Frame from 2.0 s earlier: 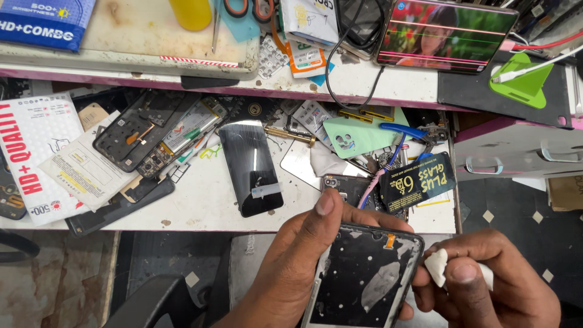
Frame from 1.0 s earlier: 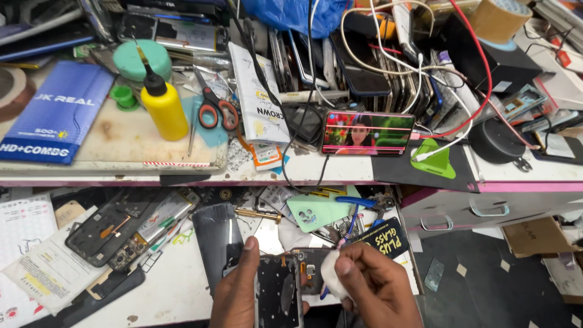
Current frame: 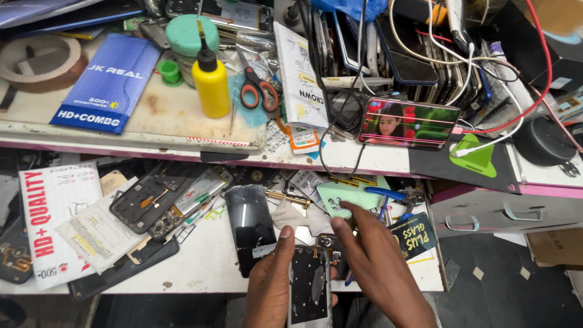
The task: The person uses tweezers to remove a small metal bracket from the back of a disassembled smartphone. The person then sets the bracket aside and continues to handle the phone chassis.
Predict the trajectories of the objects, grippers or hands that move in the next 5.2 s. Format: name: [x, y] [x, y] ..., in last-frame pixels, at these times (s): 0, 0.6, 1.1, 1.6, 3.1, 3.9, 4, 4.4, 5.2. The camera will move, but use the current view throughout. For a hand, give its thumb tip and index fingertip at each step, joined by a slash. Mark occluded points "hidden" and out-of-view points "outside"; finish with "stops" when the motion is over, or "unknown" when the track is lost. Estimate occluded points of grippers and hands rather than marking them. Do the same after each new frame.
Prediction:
smartphone chassis: [310, 292] [318, 293] [327, 307] [330, 318] [332, 325] stops
metal tweezers: hidden [367, 257] [374, 272] [346, 267] [341, 280] [335, 279] [335, 279] [338, 276] [335, 273]
left hand: [286, 226]/[319, 245] [286, 222]/[332, 254] [299, 239]/[342, 256] [301, 242]/[350, 260] [309, 251]/[357, 264] [311, 251]/[360, 260] [311, 253]/[363, 269] [306, 252]/[364, 270] [312, 250]/[368, 271]
right hand: [339, 218]/[345, 200] [374, 265]/[365, 249] [389, 281]/[390, 262] [364, 279]/[362, 261] [359, 299]/[344, 273] [361, 298]/[341, 275] [356, 295]/[340, 274] [360, 299]/[347, 273] [358, 300]/[340, 271]

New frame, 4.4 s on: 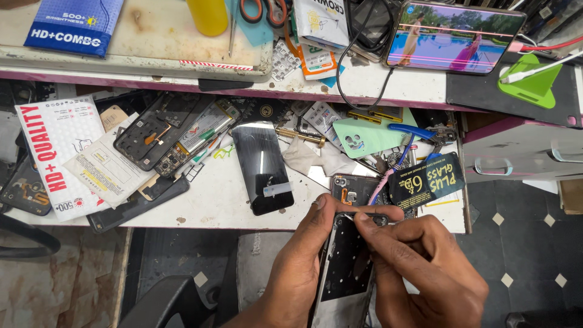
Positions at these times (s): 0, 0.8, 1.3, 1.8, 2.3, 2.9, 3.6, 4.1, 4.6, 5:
smartphone chassis: [345, 275] [346, 273] [338, 241] [341, 230] [340, 248] [325, 264] [319, 267] [321, 266] [317, 250] [307, 235]
metal tweezers: [355, 221] [352, 218] hidden hidden hidden [321, 238] [314, 230] [314, 231] [341, 284] [343, 306]
left hand: [320, 195]/[386, 216] [326, 193]/[390, 217] [308, 190]/[354, 209] [301, 197]/[323, 212] [311, 173]/[379, 202] [297, 167]/[352, 191] [293, 168]/[358, 191] [292, 168]/[354, 187] [274, 156]/[352, 170] [254, 149]/[338, 164]
right hand: [379, 245]/[366, 218] [376, 247]/[359, 216] [344, 255]/[337, 227] [320, 241]/[322, 238] [349, 261]/[317, 244] [343, 257]/[321, 229] [343, 251]/[315, 221] [332, 246]/[320, 220] [318, 282]/[303, 269] [320, 305]/[296, 285]

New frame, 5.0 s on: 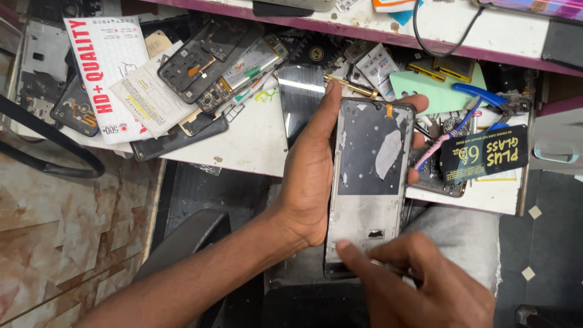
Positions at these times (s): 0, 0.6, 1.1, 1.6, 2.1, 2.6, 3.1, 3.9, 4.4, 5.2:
smartphone chassis: [369, 189] [375, 189] [374, 188] [347, 189] [349, 193] [349, 193] [376, 180] [382, 177] [387, 186] [383, 203]
metal tweezers: [392, 268] [393, 233] hidden hidden hidden hidden hidden [363, 258] [372, 263] [417, 278]
left hand: [326, 82]/[419, 114] [332, 86]/[422, 115] [329, 85]/[417, 108] [314, 100]/[389, 126] [315, 98]/[383, 122] [324, 109]/[383, 143] [350, 118]/[415, 137] [359, 119]/[422, 144] [377, 131]/[427, 154] [377, 136]/[424, 165]
right hand: [363, 263]/[343, 239] [379, 239]/[360, 219] [352, 248]/[365, 246] [355, 229]/[383, 240] [333, 247]/[357, 247] [342, 246]/[361, 240] unknown

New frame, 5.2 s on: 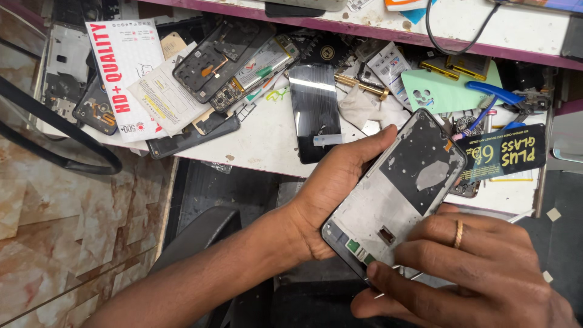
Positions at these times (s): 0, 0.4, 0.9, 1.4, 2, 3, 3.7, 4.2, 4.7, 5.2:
smartphone chassis: [394, 196] [391, 189] [396, 184] [407, 149] [397, 141] [400, 134] [388, 183] [393, 211] [396, 211] [398, 224]
metal tweezers: [428, 270] [430, 257] [443, 240] [390, 251] [389, 247] [402, 244] [434, 267] [381, 252] [375, 257] [431, 223]
left hand: [389, 130]/[437, 158] [382, 130]/[429, 151] [388, 114]/[436, 145] [380, 99]/[436, 129] [365, 91]/[421, 119] [353, 81]/[427, 107] [385, 109]/[436, 142] [413, 151]/[446, 186] [414, 153]/[444, 193] [415, 154]/[448, 205]
right hand: [364, 316]/[377, 284] [365, 307]/[364, 266] [408, 261]/[392, 233] [402, 272]/[401, 256] [398, 261]/[400, 245] [408, 249]/[415, 242] [419, 277]/[409, 256] [392, 269]/[364, 244] [389, 275]/[367, 250] [420, 240]/[419, 197]

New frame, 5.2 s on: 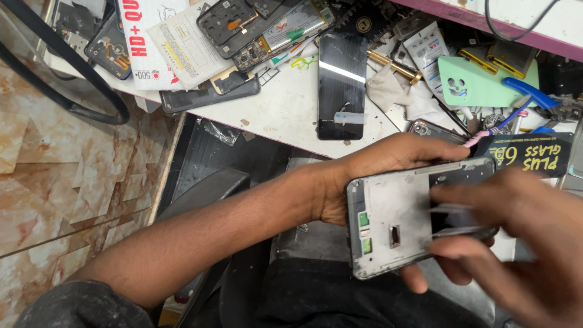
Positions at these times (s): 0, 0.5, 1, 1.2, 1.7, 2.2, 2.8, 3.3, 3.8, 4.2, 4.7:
smartphone chassis: [419, 217] [452, 190] [431, 155] [428, 164] [432, 163] [435, 160] [400, 157] [399, 158] [431, 167] [432, 170] [426, 168]
metal tweezers: [455, 220] [577, 196] [492, 197] [513, 194] [422, 151] [408, 152] [379, 159] [383, 163] [402, 163] stops
left hand: [454, 144]/[476, 204] [433, 86]/[477, 179] [356, 45]/[474, 74] [373, 63]/[474, 80] [381, 82]/[454, 79] [384, 81]/[458, 79] [357, 100]/[418, 95] [355, 102]/[418, 97] [383, 97]/[446, 97] stops
right hand: [440, 236]/[446, 191] [514, 178]/[508, 179] [465, 186]/[444, 188] [509, 186]/[497, 157] [432, 175]/[453, 151] [417, 177]/[435, 153] [392, 180]/[407, 169] [391, 184]/[409, 173] [412, 186]/[432, 167] [418, 184]/[433, 167] [425, 183]/[433, 170]

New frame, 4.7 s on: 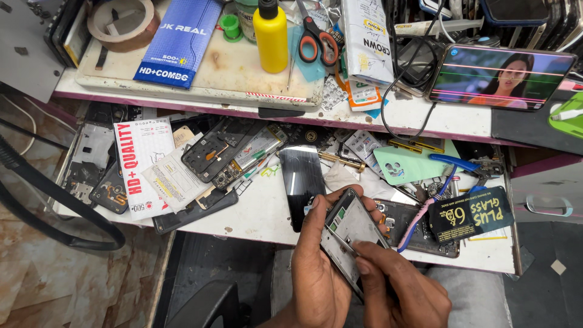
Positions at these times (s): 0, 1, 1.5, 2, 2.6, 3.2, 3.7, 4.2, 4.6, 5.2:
smartphone chassis: [355, 244] [357, 243] [357, 242] [356, 242] [356, 243] [356, 244] [356, 245] [361, 251] [362, 252] [367, 258]
metal tweezers: [344, 244] [347, 244] [346, 243] [345, 241] [347, 241] [349, 240] [350, 238] [356, 237] [358, 239] [363, 237]
left hand: [312, 201]/[356, 191] [310, 201]/[358, 192] [311, 203]/[356, 193] [313, 201]/[356, 192] [314, 201]/[356, 193] [314, 203]/[359, 195] [315, 204]/[358, 195] [319, 206]/[363, 196] [320, 206]/[365, 197] [322, 206]/[371, 198]
right hand: [362, 255]/[364, 244] [359, 257]/[365, 242] [360, 253]/[363, 245] [364, 256]/[367, 248] [362, 251]/[366, 246] [367, 249]/[370, 245] [368, 250]/[370, 245] [372, 250]/[374, 242] [371, 252]/[378, 248] [380, 249]/[383, 246]

